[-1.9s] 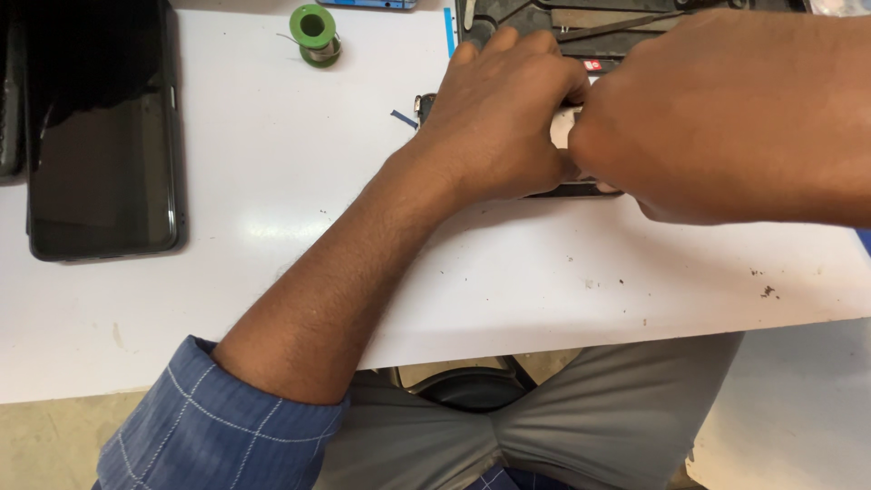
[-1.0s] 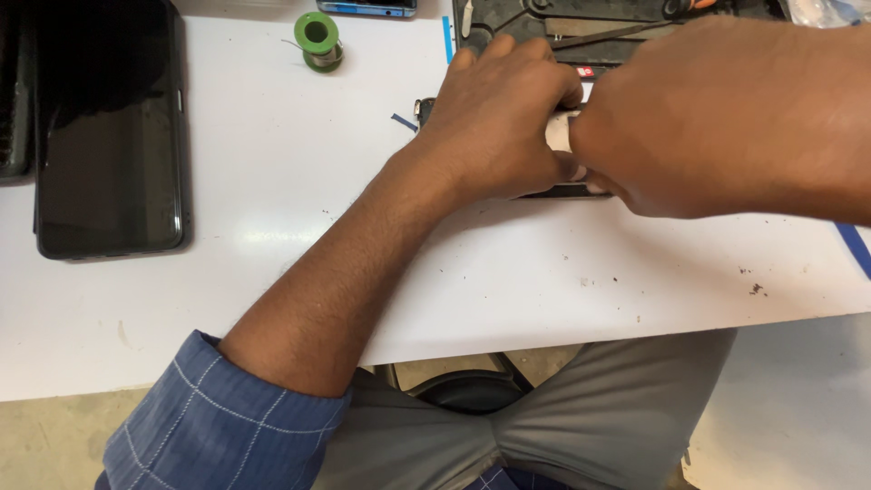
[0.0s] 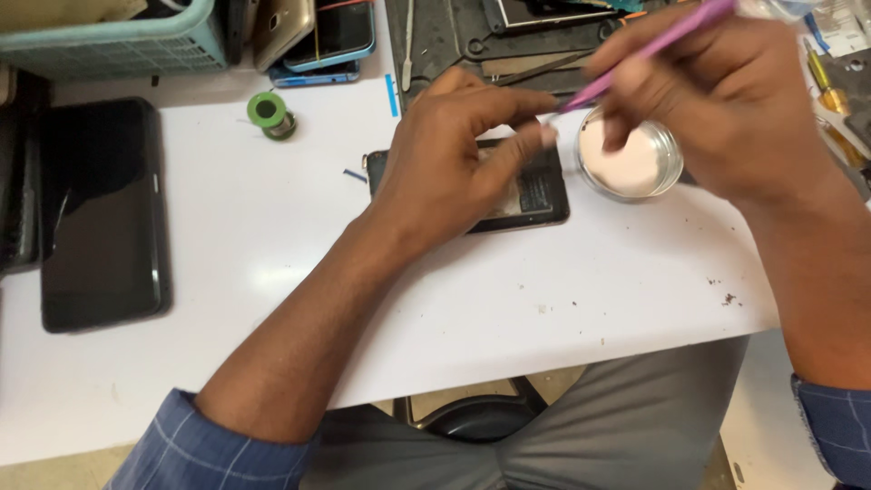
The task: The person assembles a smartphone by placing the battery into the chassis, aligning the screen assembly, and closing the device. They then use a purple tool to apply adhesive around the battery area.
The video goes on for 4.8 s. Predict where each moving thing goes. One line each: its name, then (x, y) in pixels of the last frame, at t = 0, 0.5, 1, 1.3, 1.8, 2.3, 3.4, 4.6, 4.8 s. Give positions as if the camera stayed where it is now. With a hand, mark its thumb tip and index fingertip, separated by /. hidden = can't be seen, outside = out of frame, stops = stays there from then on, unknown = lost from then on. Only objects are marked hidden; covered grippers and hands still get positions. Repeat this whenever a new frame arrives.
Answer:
purple precision screwdriver: (640, 57) (622, 137) (640, 123) (602, 139) (586, 140) (678, 69) (607, 203) (634, 205) (742, 154)
left hand: (548, 134)/(545, 102) (496, 178)/(501, 147) (494, 180)/(499, 150) (492, 177)/(500, 148) (489, 174)/(499, 149) (484, 179)/(497, 138) (495, 247)/(507, 146) (501, 241)/(515, 141) (495, 237)/(517, 134)
right hand: (636, 63)/(611, 61) (621, 155)/(599, 132) (626, 143)/(623, 122) (603, 158)/(593, 137) (587, 156)/(590, 139) (655, 101)/(654, 116) (600, 219)/(602, 195) (637, 202)/(618, 185) (702, 156)/(669, 165)

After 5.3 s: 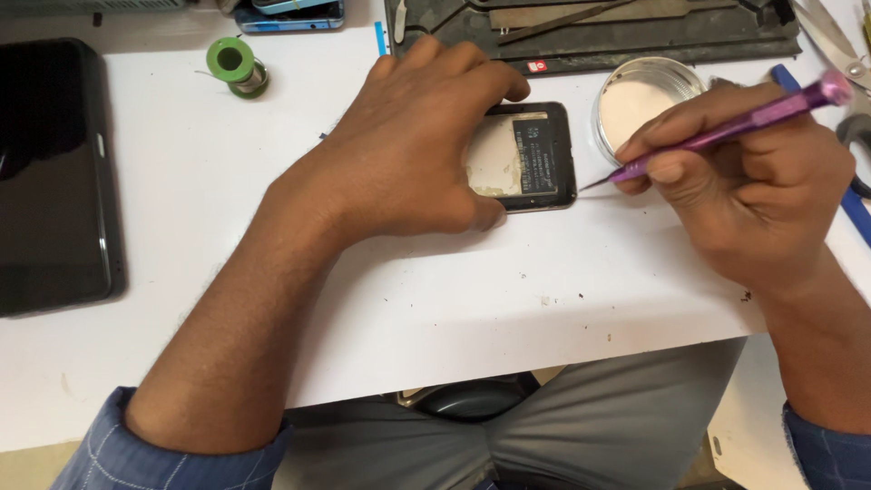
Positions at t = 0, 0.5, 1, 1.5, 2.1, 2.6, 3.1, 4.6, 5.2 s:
purple precision screwdriver: (721, 133) (706, 141) (675, 134) (664, 122) (671, 126) (671, 120) (671, 125) (664, 81) (675, 85)
left hand: (479, 215)/(510, 94) (478, 218)/(505, 97) (539, 201)/(560, 124) (604, 189)/(596, 165) (611, 188)/(603, 164) (607, 182)/(609, 160) (602, 181)/(607, 163) (499, 132)/(537, 80) (493, 141)/(531, 88)
right hand: (650, 156)/(652, 130) (635, 174)/(640, 149) (578, 174)/(643, 162) (646, 141)/(658, 95) (671, 132)/(675, 107) (676, 127)/(678, 98) (664, 130)/(666, 92) (656, 96)/(644, 68) (654, 101)/(648, 76)

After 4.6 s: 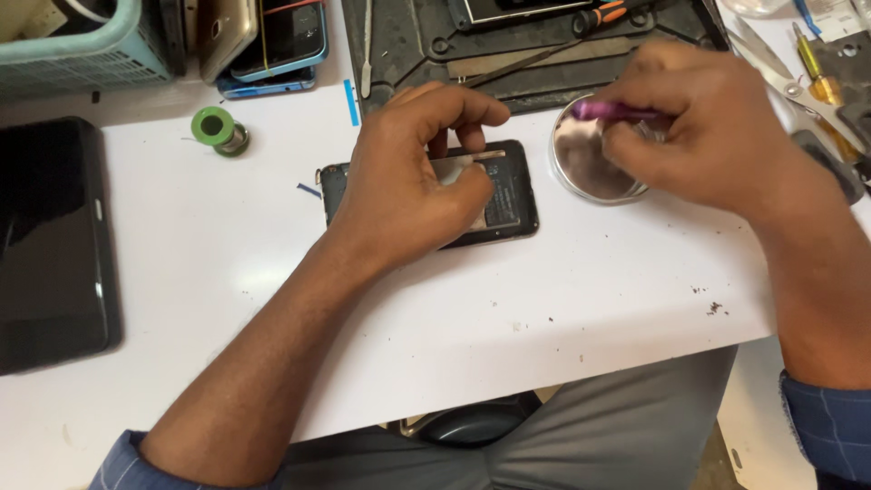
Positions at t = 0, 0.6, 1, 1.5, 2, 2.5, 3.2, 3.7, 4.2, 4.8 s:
purple precision screwdriver: (619, 112) (629, 115) (582, 131) (629, 99) (556, 161) (558, 162) (619, 77) (592, 88) (588, 88) (574, 81)
left hand: (467, 171)/(497, 122) (463, 178)/(493, 129) (464, 177)/(496, 125) (427, 170)/(451, 114) (440, 184)/(462, 121) (438, 186)/(464, 118) (493, 233)/(491, 123) (491, 237)/(490, 124) (490, 238)/(489, 125) (545, 154)/(537, 139)
right hand: (614, 126)/(600, 101) (611, 130)/(604, 108) (583, 142)/(579, 122) (616, 114)/(619, 113) (549, 174)/(558, 156) (555, 167)/(550, 148) (578, 110)/(579, 89) (550, 132)/(551, 105) (541, 132)/(547, 111) (506, 119)/(556, 102)

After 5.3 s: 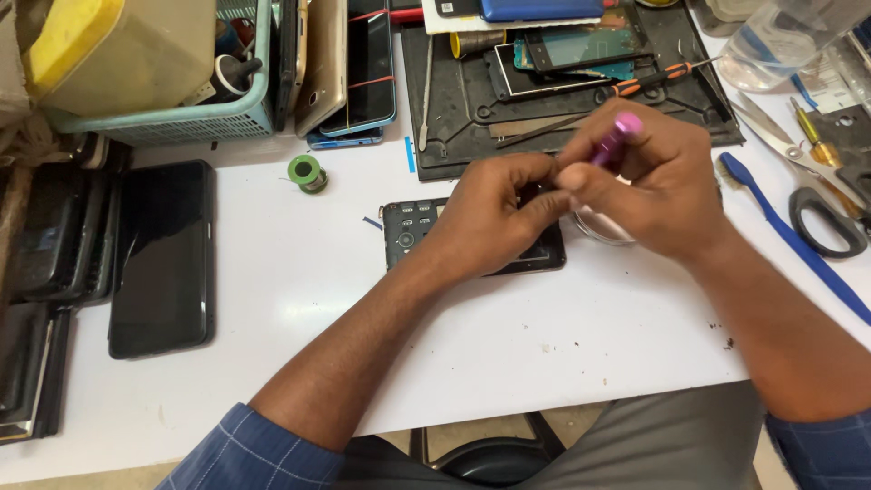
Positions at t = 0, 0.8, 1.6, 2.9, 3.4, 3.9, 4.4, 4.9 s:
purple precision screwdriver: (606, 152) (607, 155) (585, 155) (604, 153) (616, 162) (606, 156) (547, 115) (544, 114)
left hand: (579, 202)/(574, 193) (573, 204)/(563, 196) (572, 204)/(566, 190) (575, 207)/(563, 192) (578, 208)/(572, 198) (581, 211)/(557, 200) (563, 173)/(559, 172) (559, 174)/(557, 173)
right hand: (570, 175)/(575, 165) (561, 176)/(586, 155) (586, 170)/(574, 146) (572, 178)/(573, 158) (584, 184)/(584, 171) (576, 176)/(577, 167) (628, 178)/(607, 166) (598, 200)/(581, 186)

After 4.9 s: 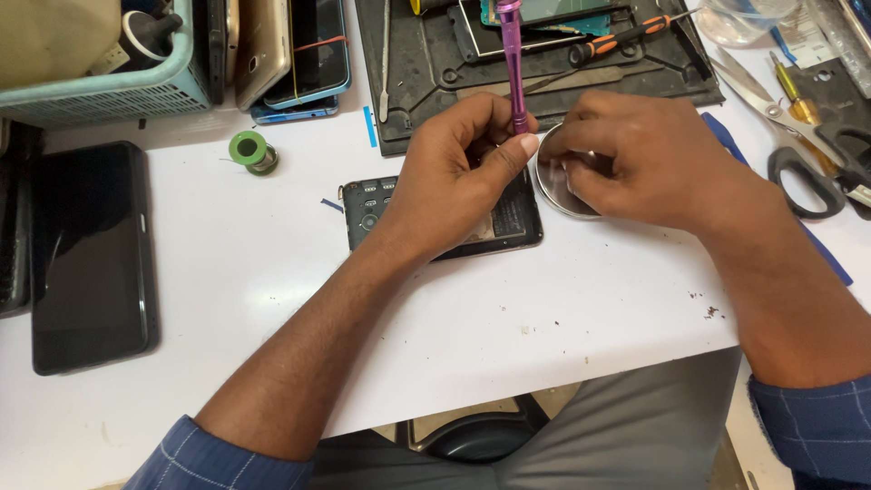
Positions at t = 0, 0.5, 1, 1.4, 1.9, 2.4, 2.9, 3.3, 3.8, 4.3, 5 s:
purple precision screwdriver: (514, 75) (514, 73) (511, 75) (502, 75) (494, 77) (490, 77) (494, 77) (502, 73) stops
round shallow metal tin: (582, 170) (582, 170) (582, 170) (582, 170) (587, 167) (598, 172) (608, 166) stops
right hand: (574, 168)/(555, 154) (579, 167)/(563, 153) (582, 172)/(548, 166) (567, 176)/(549, 172) (560, 207)/(548, 135) (561, 220)/(553, 143) (593, 181)/(562, 163) (597, 176)/(574, 155) (598, 178)/(577, 157) (605, 183)/(566, 159) (604, 183)/(563, 163)

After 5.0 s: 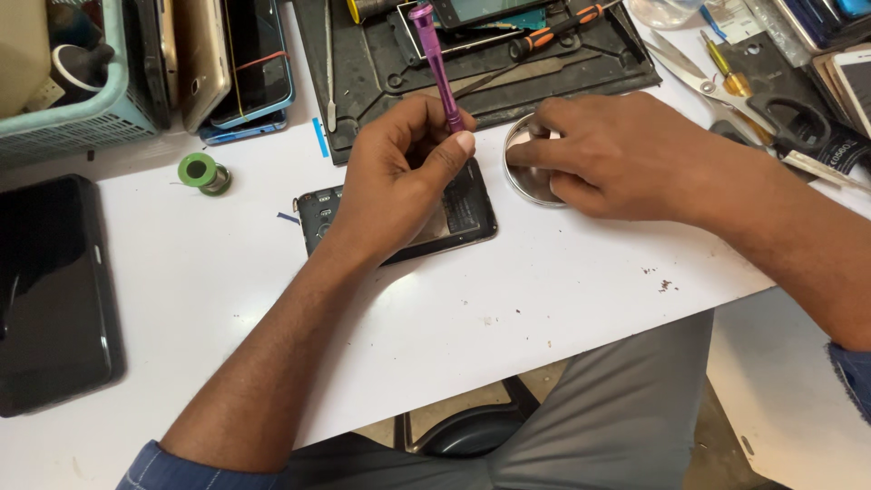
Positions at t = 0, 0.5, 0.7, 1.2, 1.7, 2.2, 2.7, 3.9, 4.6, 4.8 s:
purple precision screwdriver: (441, 76) (440, 71) (421, 59) (260, 57) (281, 74) (295, 90) (332, 95) (347, 108) stops
left hand: (469, 138)/(468, 137) (470, 132)/(469, 128) (452, 111)/(451, 107) (315, 93)/(321, 83) (337, 128)/(338, 121) (347, 144)/(350, 140) (363, 152)/(370, 144) (374, 163)/(380, 156) stops
right hand: (557, 173)/(517, 157) (546, 162)/(544, 144) (545, 152)/(553, 139) (487, 116)/(470, 104) (497, 153)/(493, 147) (460, 189)/(452, 179) (449, 200)/(441, 193) (476, 213)/(436, 198) stops

